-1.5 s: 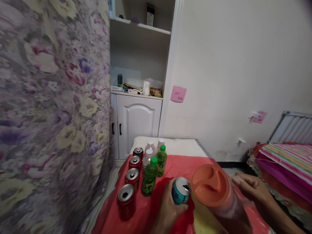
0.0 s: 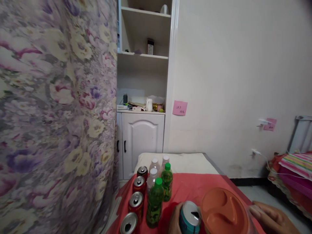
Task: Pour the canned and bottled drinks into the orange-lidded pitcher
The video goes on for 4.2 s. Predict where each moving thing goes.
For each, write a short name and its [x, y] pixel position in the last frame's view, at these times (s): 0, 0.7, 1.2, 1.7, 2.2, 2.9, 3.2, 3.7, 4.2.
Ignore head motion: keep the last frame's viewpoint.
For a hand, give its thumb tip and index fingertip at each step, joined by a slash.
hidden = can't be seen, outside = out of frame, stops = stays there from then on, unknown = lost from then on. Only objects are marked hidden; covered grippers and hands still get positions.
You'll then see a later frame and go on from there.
orange-lidded pitcher: hidden hidden hidden hidden [236, 207] [233, 211] [232, 209] [228, 205] [227, 207]

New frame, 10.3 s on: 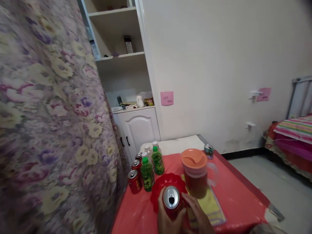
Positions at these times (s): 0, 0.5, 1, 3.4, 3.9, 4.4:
orange-lidded pitcher: [195, 172] [195, 172] [195, 172] [187, 180] [182, 179] [185, 181]
red drink can: [172, 202] [184, 203] [170, 182] [167, 185] [166, 185] hidden
left hand: [179, 207]/[164, 191] [188, 218]/[177, 191] [174, 195]/[168, 174] [169, 197]/[166, 176] [168, 199]/[166, 176] unknown
right hand: [184, 229]/[181, 198] [187, 224]/[187, 193] [205, 198]/[204, 183] [196, 164]/[212, 174] [189, 163]/[205, 171] [193, 165]/[206, 172]

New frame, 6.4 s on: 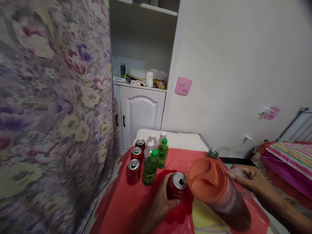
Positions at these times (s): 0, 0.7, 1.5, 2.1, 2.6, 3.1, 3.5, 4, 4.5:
right hand: [226, 172]/[241, 184] [226, 172]/[243, 185] [226, 172]/[243, 184] [227, 171]/[245, 182] [227, 171]/[244, 182] [226, 171]/[246, 181] [227, 172]/[247, 182] [227, 171]/[244, 182] [227, 171]/[244, 182]

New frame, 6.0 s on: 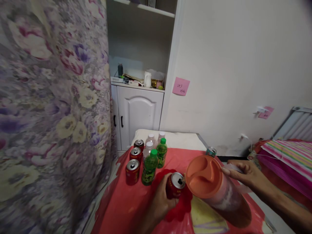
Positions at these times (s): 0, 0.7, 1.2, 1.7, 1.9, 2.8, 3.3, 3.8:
orange-lidded pitcher: [216, 190] [215, 190] [214, 191] [211, 193] [211, 193] [214, 175] [207, 174] [209, 174]
right hand: [221, 169]/[239, 179] [220, 170]/[238, 177] [219, 171]/[237, 178] [218, 172]/[234, 181] [220, 172]/[236, 184] [236, 172]/[241, 185] [227, 171]/[230, 184] [229, 172]/[228, 181]

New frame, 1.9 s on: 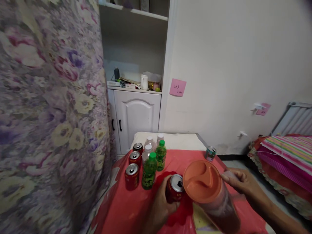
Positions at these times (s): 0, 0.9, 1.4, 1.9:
orange-lidded pitcher: [212, 195] [215, 175] [208, 175] [210, 175]
left hand: [178, 204]/[175, 177] [177, 199]/[168, 176] [176, 199]/[168, 177] [181, 199]/[171, 177]
right hand: [220, 173]/[237, 184] [236, 171]/[242, 185] [228, 171]/[232, 184] [229, 172]/[229, 181]

